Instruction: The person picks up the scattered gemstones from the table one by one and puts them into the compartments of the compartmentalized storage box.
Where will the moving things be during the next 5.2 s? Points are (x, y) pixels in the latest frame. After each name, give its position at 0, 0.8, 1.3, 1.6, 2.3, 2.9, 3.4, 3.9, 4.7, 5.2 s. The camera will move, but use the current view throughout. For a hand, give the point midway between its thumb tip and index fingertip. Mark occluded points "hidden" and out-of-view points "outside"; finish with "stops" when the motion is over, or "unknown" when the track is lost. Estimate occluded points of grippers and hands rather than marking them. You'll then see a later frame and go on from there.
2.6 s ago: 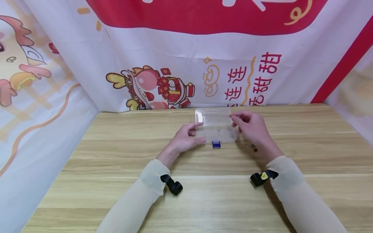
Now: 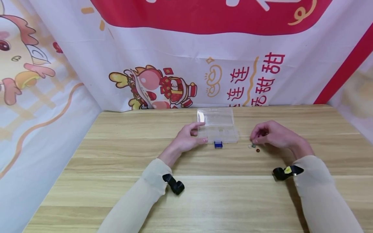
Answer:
pale yellow gemstone: (251, 139) (240, 129) (232, 129) (227, 129) (222, 128) (216, 129) (215, 130) hidden hidden hidden
right hand: (248, 140) (237, 128) (229, 129) (225, 129) (220, 129) (213, 129) (212, 130) (212, 129) (237, 133) (249, 141)

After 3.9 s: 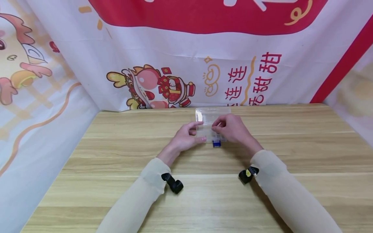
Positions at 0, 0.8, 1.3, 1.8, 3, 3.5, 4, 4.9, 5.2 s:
green gemstone: (251, 144) (251, 144) (251, 144) (251, 144) (247, 140) (244, 133) (239, 133) (233, 134) (233, 134)
right hand: (210, 128) (235, 132) (247, 140) (248, 143) (245, 140) (240, 133) (236, 133) (231, 134) (231, 135)

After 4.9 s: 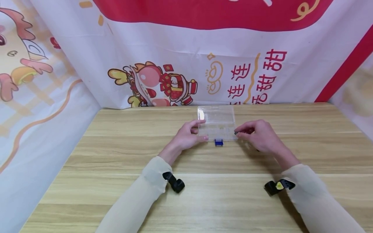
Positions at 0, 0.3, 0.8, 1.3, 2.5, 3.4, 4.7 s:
clear gemstone: hidden hidden hidden hidden (249, 143) (244, 137) (228, 132)
right hand: (233, 133) (233, 134) (233, 134) (237, 134) (245, 144) (242, 137) (226, 132)

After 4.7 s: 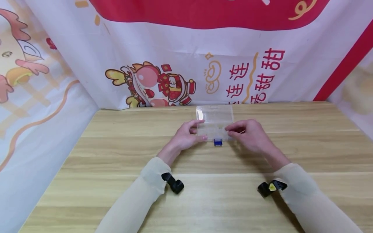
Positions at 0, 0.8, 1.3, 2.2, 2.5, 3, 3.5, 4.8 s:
dark red gemstone: (258, 149) (258, 149) (258, 149) (258, 149) (258, 149) (258, 149) (257, 148) (236, 137)
right hand: (225, 132) (223, 134) (222, 133) (238, 139) (246, 143) (253, 149) (252, 149) (232, 139)

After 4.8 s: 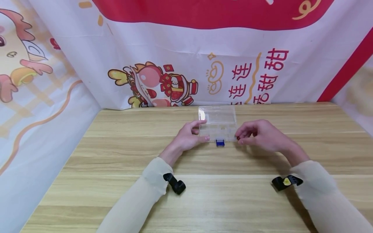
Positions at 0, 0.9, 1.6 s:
dark red gemstone: (238, 138) (218, 132) (218, 132)
right hand: (234, 140) (215, 134) (215, 134)

